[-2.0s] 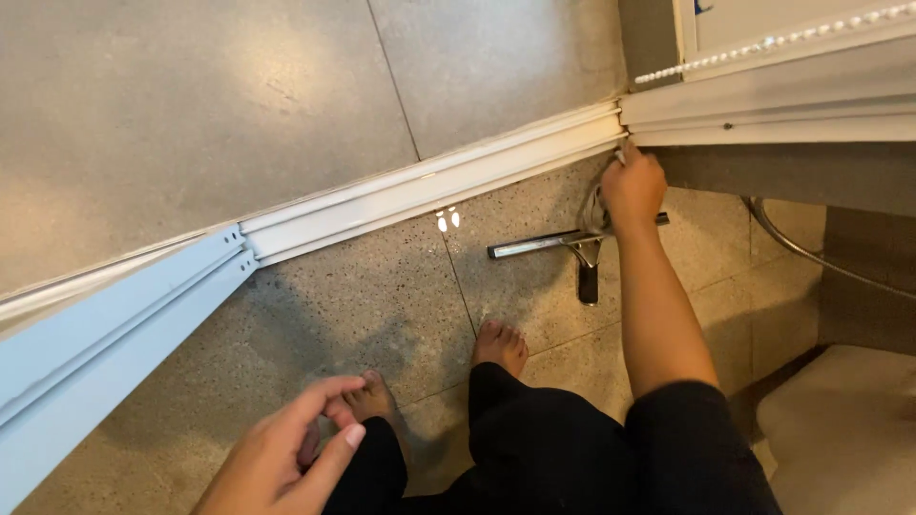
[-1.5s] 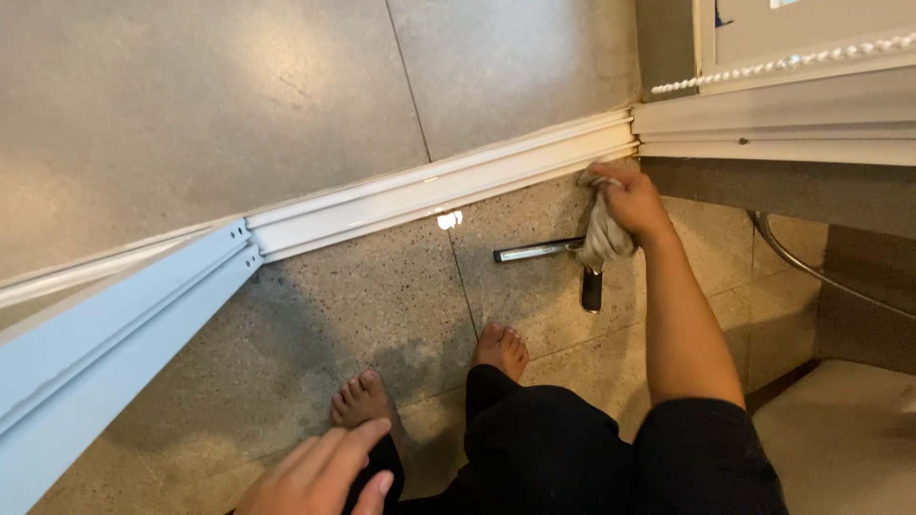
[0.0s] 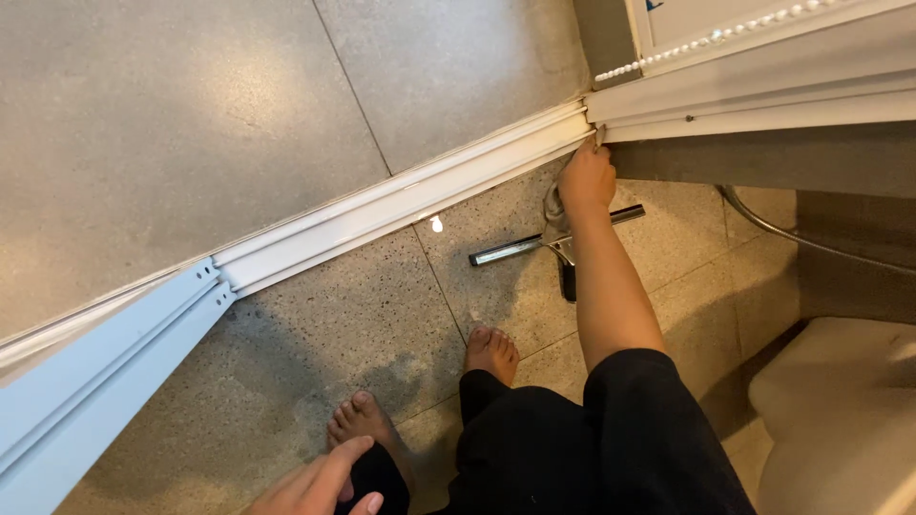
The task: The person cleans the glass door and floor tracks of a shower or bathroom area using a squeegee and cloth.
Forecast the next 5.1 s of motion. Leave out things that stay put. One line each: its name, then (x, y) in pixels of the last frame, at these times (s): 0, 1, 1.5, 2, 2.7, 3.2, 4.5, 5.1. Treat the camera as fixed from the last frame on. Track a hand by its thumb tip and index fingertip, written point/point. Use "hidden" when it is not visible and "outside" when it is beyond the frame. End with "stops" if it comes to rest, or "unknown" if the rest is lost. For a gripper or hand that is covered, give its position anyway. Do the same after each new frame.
light grey cloth: (557, 212) (590, 105) (540, 110) (402, 223) (457, 140) (350, 168) (575, 81) (328, 237)
left hand: (369, 485)/(363, 434) (364, 480)/(365, 425) (356, 474)/(359, 422) (365, 470)/(364, 419) (360, 462)/(362, 407) (360, 468)/(358, 411) (376, 468)/(376, 408) (376, 468)/(374, 416)
right hand: (580, 159)/(592, 142) (580, 139)/(602, 104) (544, 127)/(539, 99) (423, 206)/(414, 195) (477, 184)/(460, 135) (362, 208)/(348, 198) (549, 120)/(572, 83) (344, 240)/(338, 216)

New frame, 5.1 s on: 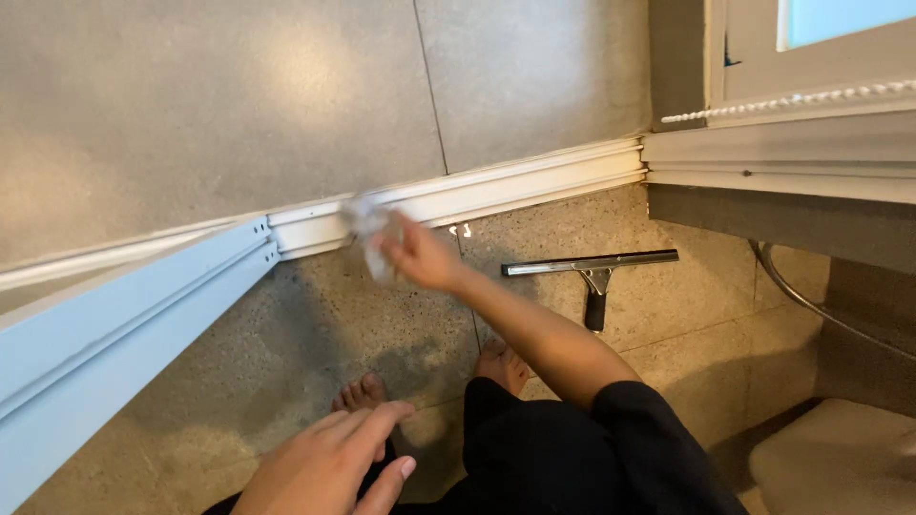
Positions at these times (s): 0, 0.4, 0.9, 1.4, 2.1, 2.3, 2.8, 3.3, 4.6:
light grey cloth: (371, 232) (447, 286) (344, 193) (365, 209) (548, 264) (407, 280) (410, 199) (534, 194) (592, 153)
left hand: (408, 465)/(405, 414) (389, 480)/(391, 428) (382, 494)/(383, 437) (381, 488)/(382, 439) (394, 499)/(400, 446) (396, 496)/(402, 438) (385, 488)/(387, 429) (390, 489)/(402, 433) (415, 470)/(417, 422)
right hand: (388, 237)/(384, 214) (425, 299)/(432, 283) (319, 247)/(282, 216) (338, 233)/(309, 198) (529, 242)/(551, 243) (371, 259)/(369, 238) (428, 232)/(386, 215) (532, 183)/(534, 162) (587, 163)/(613, 154)

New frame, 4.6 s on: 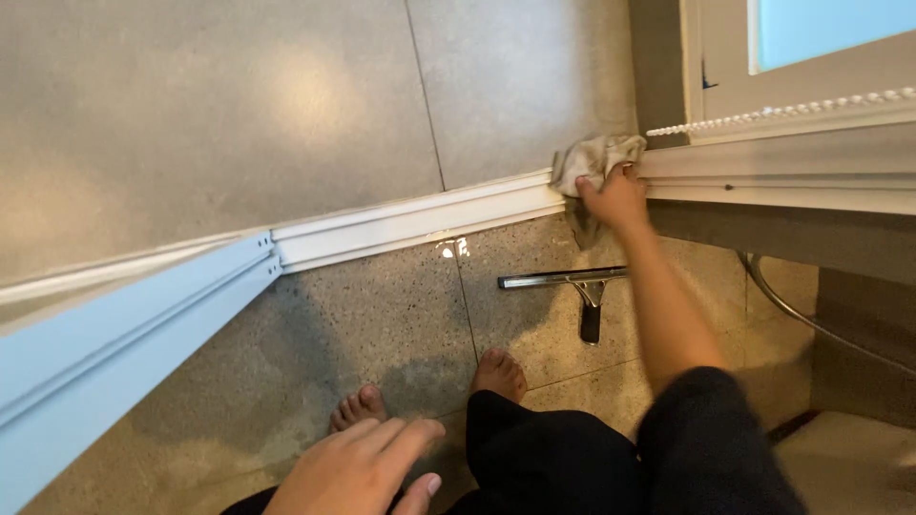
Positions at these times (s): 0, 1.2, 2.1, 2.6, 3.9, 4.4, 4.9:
light grey cloth: (591, 172) (487, 263) (341, 356) (367, 432) (372, 427) (372, 422) (366, 413)
metal squeegee with black handle: (588, 286) (588, 286) (588, 286) (577, 272) (531, 288) stops
left hand: (427, 483)/(428, 437) (405, 482)/(409, 434) (374, 409)/(323, 321) (390, 475)/(387, 418) (369, 504)/(383, 444) (369, 507)/(388, 440) outside/(406, 442)
right hand: (587, 182)/(612, 172) (519, 238)/(513, 230) (417, 337)/(388, 312) (579, 302)/(585, 299) (462, 225)/(469, 213) (417, 286)/(428, 298) (520, 306)/(539, 280)

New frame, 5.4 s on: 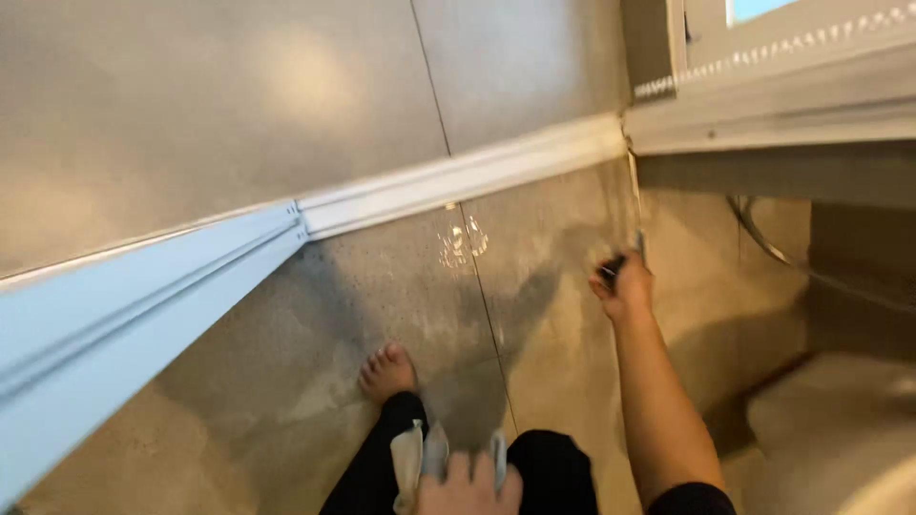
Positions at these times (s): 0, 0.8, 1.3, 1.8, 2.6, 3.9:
light grey cloth: (434, 458) outside hidden hidden outside outside
metal squeegee with black handle: (633, 236) (547, 278) (423, 309) (340, 387) (264, 478) outside
left hand: (503, 499)/(501, 480) outside unknown
right hand: (623, 244)/(611, 249) (530, 272)/(527, 281) (412, 310)/(425, 318) (348, 372)/(361, 378) (273, 473)/(299, 474) outside

